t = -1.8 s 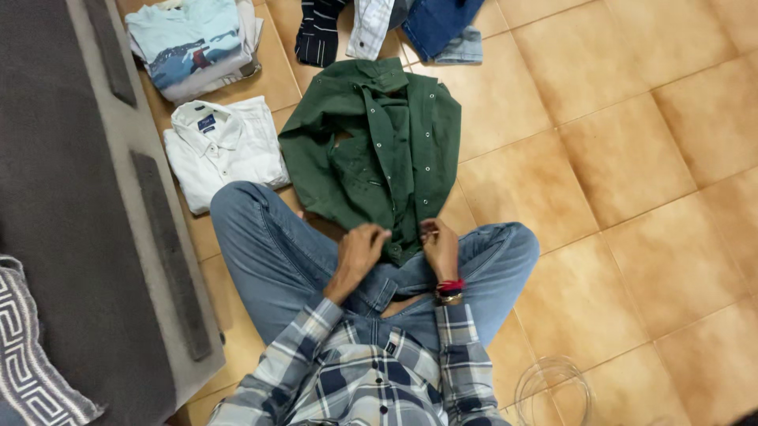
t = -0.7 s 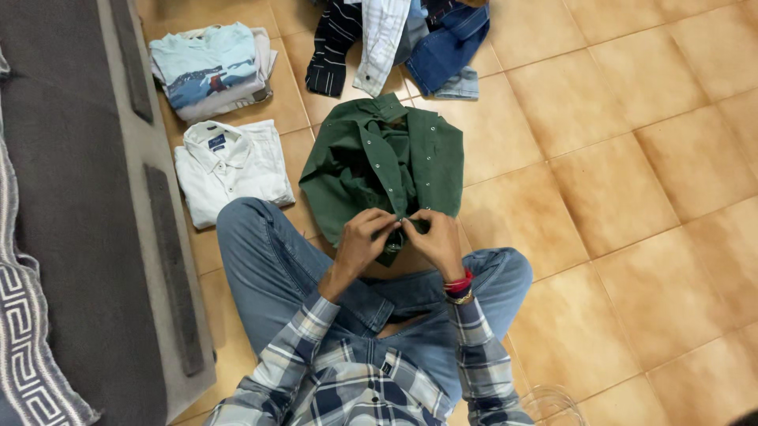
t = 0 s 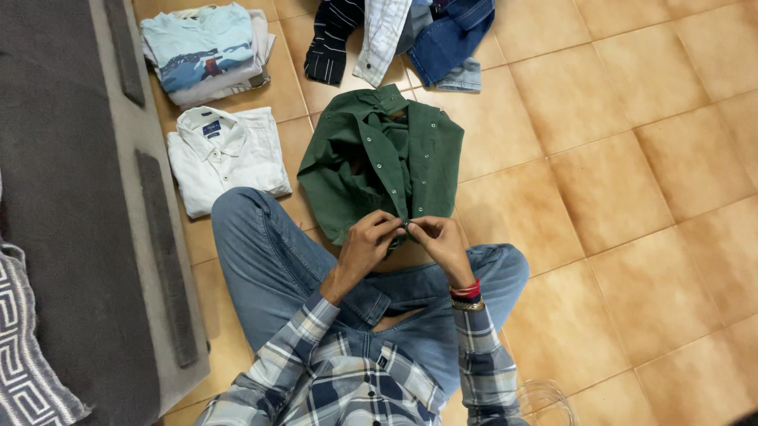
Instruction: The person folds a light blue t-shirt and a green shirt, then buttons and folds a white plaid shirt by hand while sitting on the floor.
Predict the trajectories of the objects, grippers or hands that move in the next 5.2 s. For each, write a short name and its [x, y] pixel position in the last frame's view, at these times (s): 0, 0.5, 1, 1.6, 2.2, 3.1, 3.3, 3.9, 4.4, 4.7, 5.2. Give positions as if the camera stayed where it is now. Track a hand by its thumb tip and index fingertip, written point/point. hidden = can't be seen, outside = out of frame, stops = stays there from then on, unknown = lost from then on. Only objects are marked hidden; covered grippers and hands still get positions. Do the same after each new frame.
left hand: [401, 231]/[400, 221] [402, 232]/[399, 222] [403, 230]/[400, 219] [396, 228]/[399, 218] [384, 243]/[381, 230] [387, 216]/[384, 209] [404, 227]/[403, 219] [408, 232]/[406, 221] [402, 235]/[404, 223] [395, 228]/[396, 219] [402, 243]/[402, 231]
right hand: [411, 226]/[408, 225] [409, 229]/[405, 227] [412, 228]/[410, 224] [414, 227]/[412, 223] [415, 228]/[416, 216] [415, 224]/[420, 222] [413, 222]/[418, 223] [413, 229]/[413, 227] [414, 233]/[413, 231] [410, 244]/[413, 244] [409, 235]/[406, 237]

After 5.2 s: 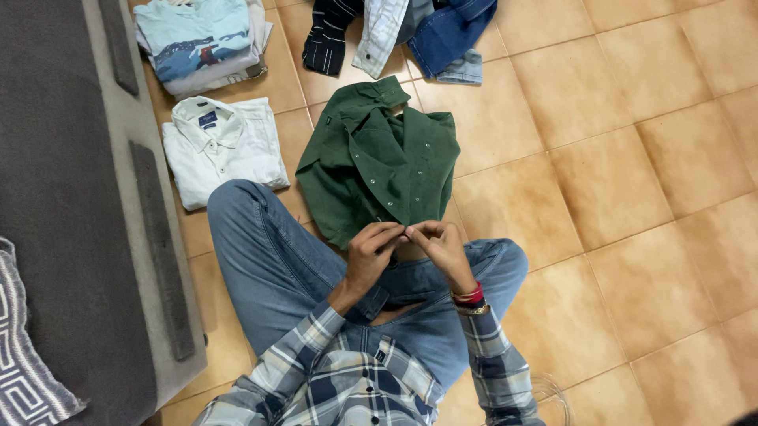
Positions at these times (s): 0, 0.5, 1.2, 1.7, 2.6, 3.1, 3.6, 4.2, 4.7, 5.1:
dark green button-up shirt: [379, 159] [378, 161] [377, 161] [380, 163] [377, 164] [377, 164] [406, 198] [455, 177] [424, 72] [394, 90]
left hand: [402, 238]/[401, 226] [395, 236]/[400, 226] [391, 230]/[392, 223] [400, 264]/[394, 254] [380, 216]/[382, 211] [373, 173]/[367, 164] [469, 180]/[461, 163] [418, 109]/[417, 96] outside [410, 188]/[384, 163]
right hand: [409, 230]/[406, 232] [409, 229]/[405, 230] [413, 228]/[412, 226] [425, 239]/[413, 224] [411, 250]/[403, 242] [427, 202]/[428, 197] [441, 197]/[477, 174] [511, 174]/[531, 176] [458, 157]/[472, 143] [439, 185]/[445, 179]

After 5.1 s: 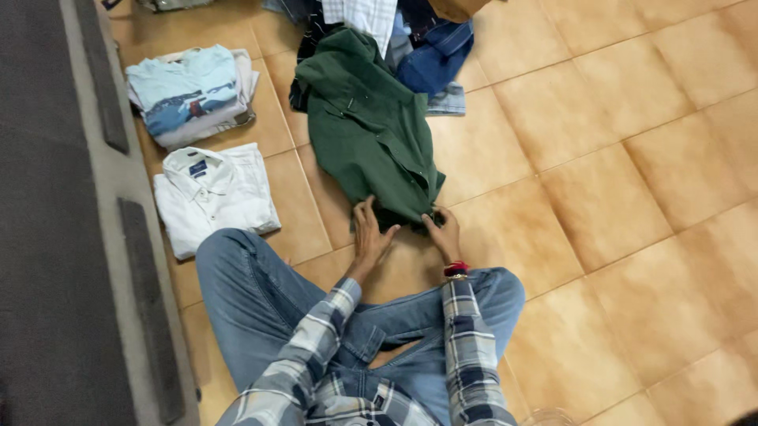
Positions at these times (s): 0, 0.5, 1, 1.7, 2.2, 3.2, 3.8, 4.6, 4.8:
dark green button-up shirt: [372, 128] [371, 136] [347, 142] stops
left hand: [395, 222]/[367, 200] [334, 222]/[334, 208] [357, 245]/[350, 243] [361, 243]/[356, 241] [364, 241]/[365, 240] [363, 240]/[368, 240] [355, 221]/[355, 219] [368, 217]/[364, 218] [370, 220]/[362, 212]
right hand: [424, 216]/[430, 210] [418, 221]/[430, 212] [381, 242]/[383, 228] [367, 248]/[367, 242] [368, 249]/[368, 242] [366, 247]/[372, 240] [369, 247]/[374, 241] [368, 258]/[373, 253] [372, 255]/[376, 247]

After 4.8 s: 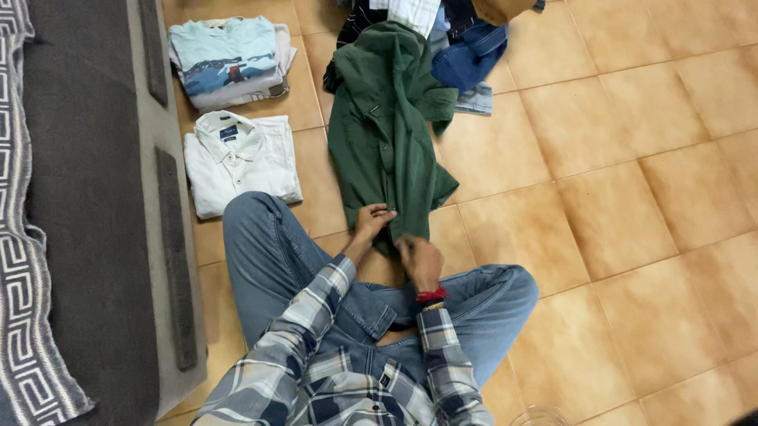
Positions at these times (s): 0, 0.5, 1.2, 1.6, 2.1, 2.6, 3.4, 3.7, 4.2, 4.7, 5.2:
left hand: [396, 211]/[388, 203] [389, 206]/[392, 208] [392, 205]/[395, 205] [392, 202]/[395, 208] [400, 207]/[399, 207] [379, 178]/[379, 168] [381, 182]/[385, 168] [372, 190]/[364, 182] [382, 192]/[375, 195] [383, 184]/[381, 187] [380, 182]/[384, 193]
right hand: [400, 242]/[404, 236] [397, 212]/[402, 207] [400, 207]/[404, 203] [400, 207]/[407, 205] [404, 210]/[408, 206] [393, 183]/[398, 176] [397, 187]/[396, 178] [409, 189]/[411, 186] [390, 190]/[393, 187] [387, 189]/[390, 184] [390, 193]/[395, 189]

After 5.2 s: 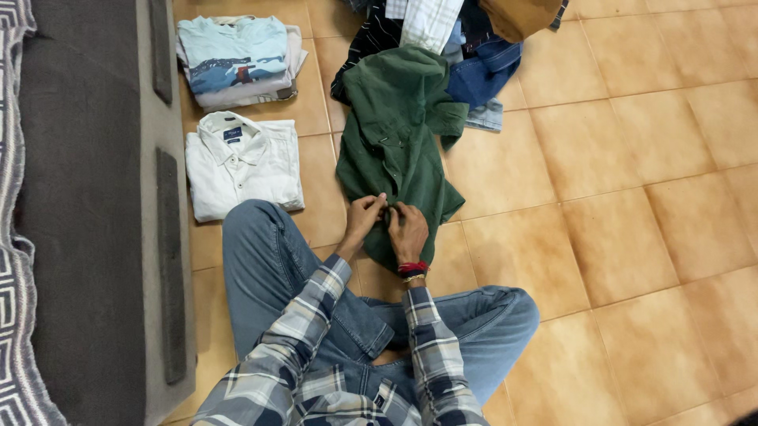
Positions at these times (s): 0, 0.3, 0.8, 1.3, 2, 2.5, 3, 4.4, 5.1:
left hand: [384, 195]/[386, 206] [384, 190]/[378, 194] [395, 201]/[389, 213] [392, 190]/[389, 190] [389, 191]/[387, 189] [382, 193]/[374, 183] [383, 192]/[385, 195] stops
right hand: [394, 209]/[399, 204] [401, 213]/[405, 208] [401, 212]/[405, 210] [397, 217]/[400, 216] [400, 218]/[407, 215] [403, 185]/[406, 179] [402, 188]/[406, 185] [392, 202]/[394, 197] [395, 200]/[398, 195]

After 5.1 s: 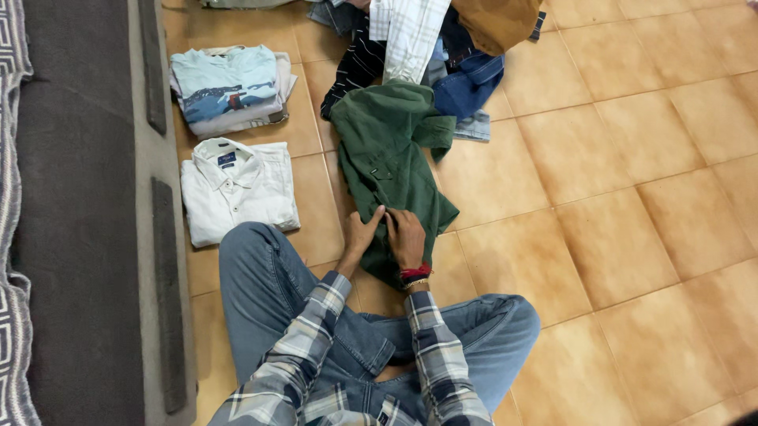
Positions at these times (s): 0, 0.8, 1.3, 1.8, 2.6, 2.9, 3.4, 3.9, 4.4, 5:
dark green button-up shirt: [394, 178] [395, 176] [394, 195] [406, 212] [496, 107] [452, 170] [441, 177] [457, 180] [457, 188] [459, 189]
left hand: [383, 208]/[375, 215] [381, 206]/[373, 215] [356, 217]/[332, 215] [430, 132]/[424, 122] [353, 107]/[341, 92] [330, 210]/[318, 201] [344, 193]/[341, 187] [324, 205]/[325, 200] [350, 267]/[349, 251] [403, 150]/[398, 141]
right hand: [387, 215]/[390, 210] [390, 214]/[393, 209] [387, 249]/[384, 242] [437, 216]/[442, 211] [581, 190]/[580, 176] [526, 255]/[527, 242] [526, 242]/[532, 245] [505, 258]/[515, 257] [510, 280]/[522, 284] [553, 242]/[561, 242]

